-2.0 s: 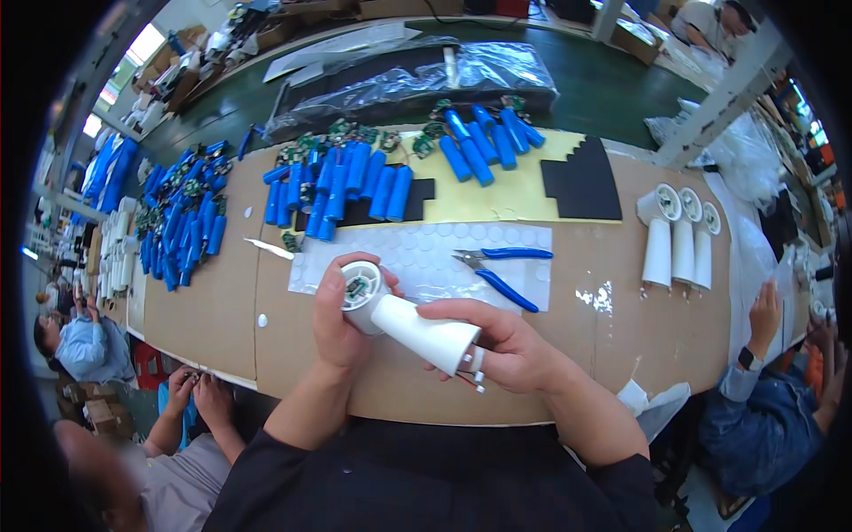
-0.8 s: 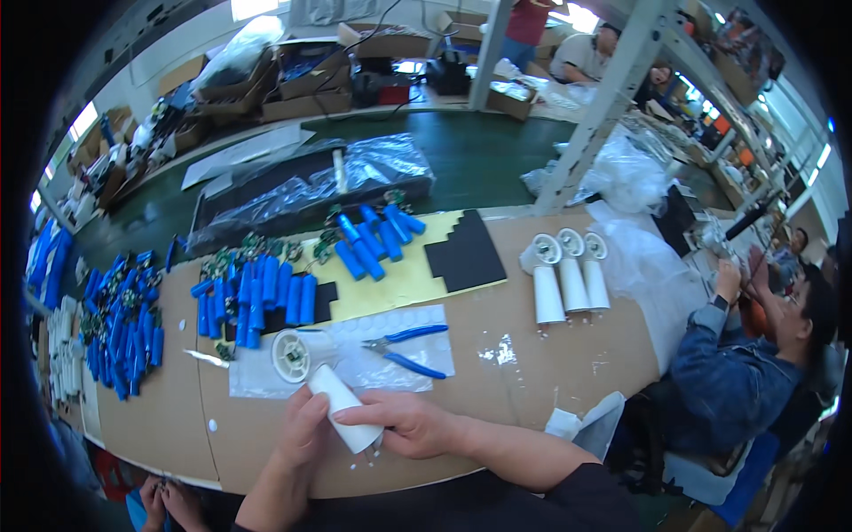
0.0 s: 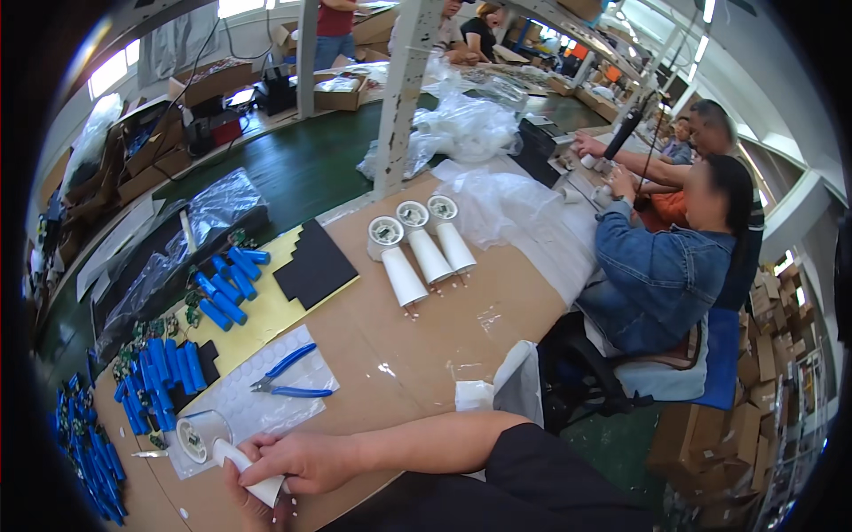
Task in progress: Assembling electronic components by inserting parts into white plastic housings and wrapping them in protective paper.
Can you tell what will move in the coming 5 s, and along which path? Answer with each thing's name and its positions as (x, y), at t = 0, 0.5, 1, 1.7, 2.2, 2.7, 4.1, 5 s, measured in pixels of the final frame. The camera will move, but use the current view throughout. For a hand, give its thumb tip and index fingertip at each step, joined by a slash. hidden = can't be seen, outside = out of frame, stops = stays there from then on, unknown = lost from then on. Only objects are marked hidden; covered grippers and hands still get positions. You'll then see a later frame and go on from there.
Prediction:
left hand: (220, 460)/(257, 461) (225, 470)/(251, 456) (225, 468)/(238, 444) (240, 468)/(223, 442) (235, 466)/(239, 448) (231, 464)/(248, 445) (242, 468)/(239, 450) (245, 465)/(235, 441)

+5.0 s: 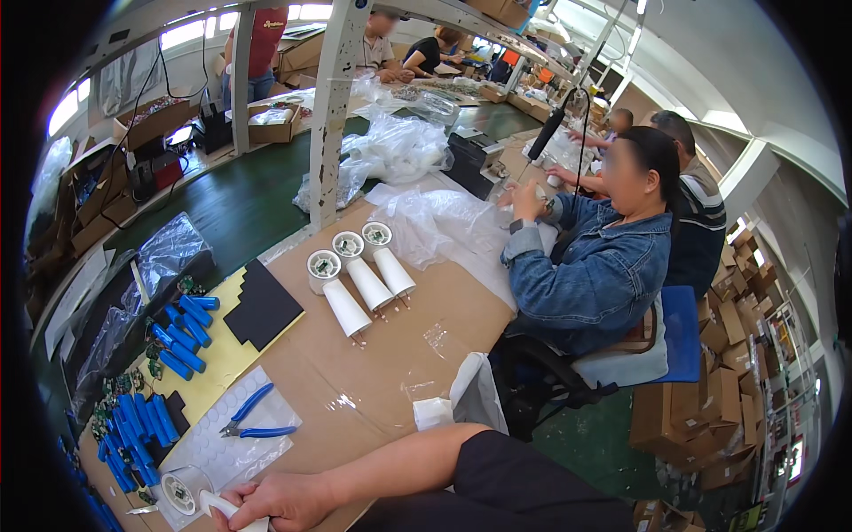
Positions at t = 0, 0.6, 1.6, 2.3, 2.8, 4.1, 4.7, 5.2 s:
white plastic fan housing: (335, 294) (335, 294) (335, 294) (335, 294) (335, 294) (339, 290) (253, 494) (248, 528)
left hand: (232, 510)/(217, 487) (230, 509)/(215, 485) (204, 509)/(218, 487) (211, 518)/(245, 486) (227, 498)/(260, 485) outside/(158, 527) (271, 506)/(232, 487) outside/(209, 500)
right hand: (279, 525)/(241, 529) (275, 521)/(239, 526) (274, 524)/(235, 523) (275, 523)/(242, 525) (279, 511)/(247, 516) (361, 327)/(361, 286) (267, 509)/(217, 479) (269, 524)/(228, 505)

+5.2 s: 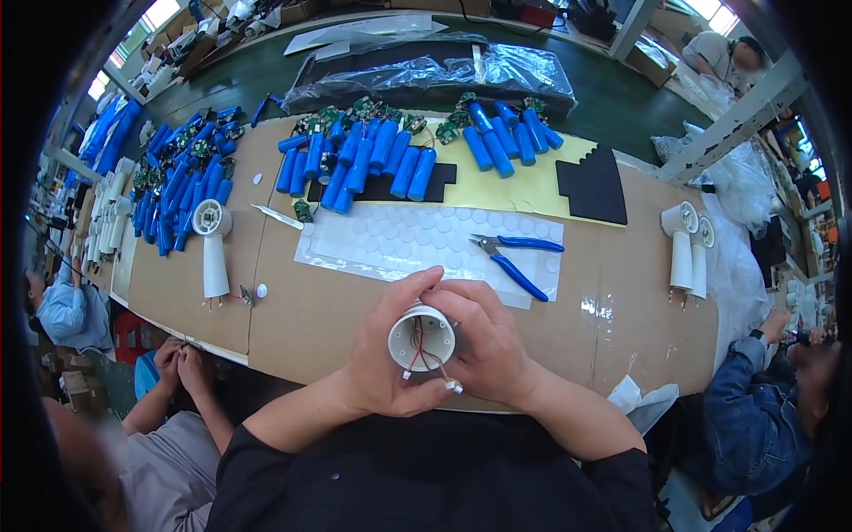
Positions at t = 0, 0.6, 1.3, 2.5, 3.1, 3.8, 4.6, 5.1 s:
white plastic fan housing: (422, 335) (428, 344) (423, 336) (417, 313) (423, 309) (411, 333) (367, 303) (364, 318)
left hand: (451, 386)/(425, 279) (422, 339)/(453, 288) (397, 302)/(466, 303) (369, 300)/(431, 251) (402, 291)/(443, 245) (377, 333)/(441, 287) (354, 300)/(413, 272) (365, 319)/(430, 297)
right hand: (426, 345)/(428, 299) (427, 347)/(437, 300) (431, 338)/(436, 293) (429, 327)/(434, 287) (428, 326)/(432, 286) (422, 340)/(419, 292) (473, 189)/(471, 186) (487, 208)/(482, 189)

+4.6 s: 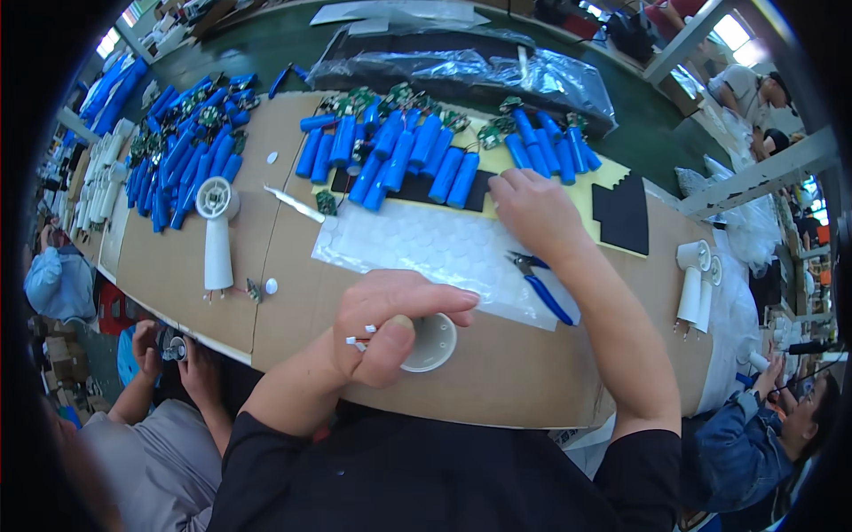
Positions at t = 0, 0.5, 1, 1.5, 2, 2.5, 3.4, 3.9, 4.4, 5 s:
white plastic fan housing: (423, 335) (427, 354) (436, 345) (440, 349) (445, 353) (448, 352) (451, 352) (449, 346) (444, 352) (438, 348)
small black foam pad: (491, 186) (532, 221) (495, 385) hidden hidden hidden hidden hidden (531, 425) (520, 416)
left hand: (408, 330)/(466, 298) (423, 354)/(486, 329) (465, 368)/(521, 328) (475, 373)/(531, 334) (472, 374)/(528, 332) (465, 372)/(519, 327) (475, 390)/(520, 345) (471, 374)/(518, 336) (451, 388)/(505, 345) (455, 388)/(500, 348)
right hand: (506, 200)/(504, 197) (541, 236)/(538, 214) (488, 390)/(474, 374) (505, 387)/(513, 387) (509, 396)/(495, 376) (485, 404)/(465, 375) (479, 416)/(478, 414) (463, 414)/(455, 411) (477, 409)/(486, 413) (448, 405)/(447, 402)

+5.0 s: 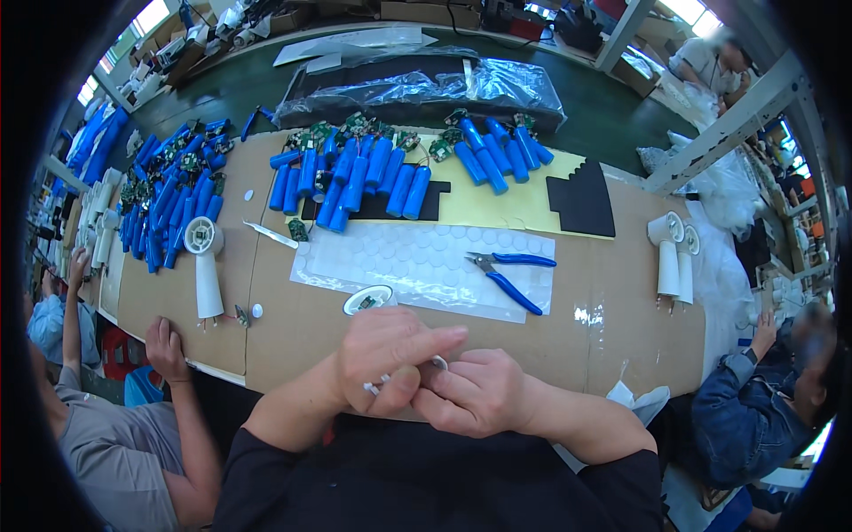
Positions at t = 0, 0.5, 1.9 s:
white plastic fan housing: (397, 335) (376, 323) (378, 325)
small black foam pad: (410, 363) (403, 356) (394, 348)
left hand: (416, 371)/(457, 331) (388, 371)/(413, 311) (369, 341)/(405, 283)
right hand: (424, 396)/(418, 391) (440, 352)/(442, 342) (435, 331)/(430, 319)

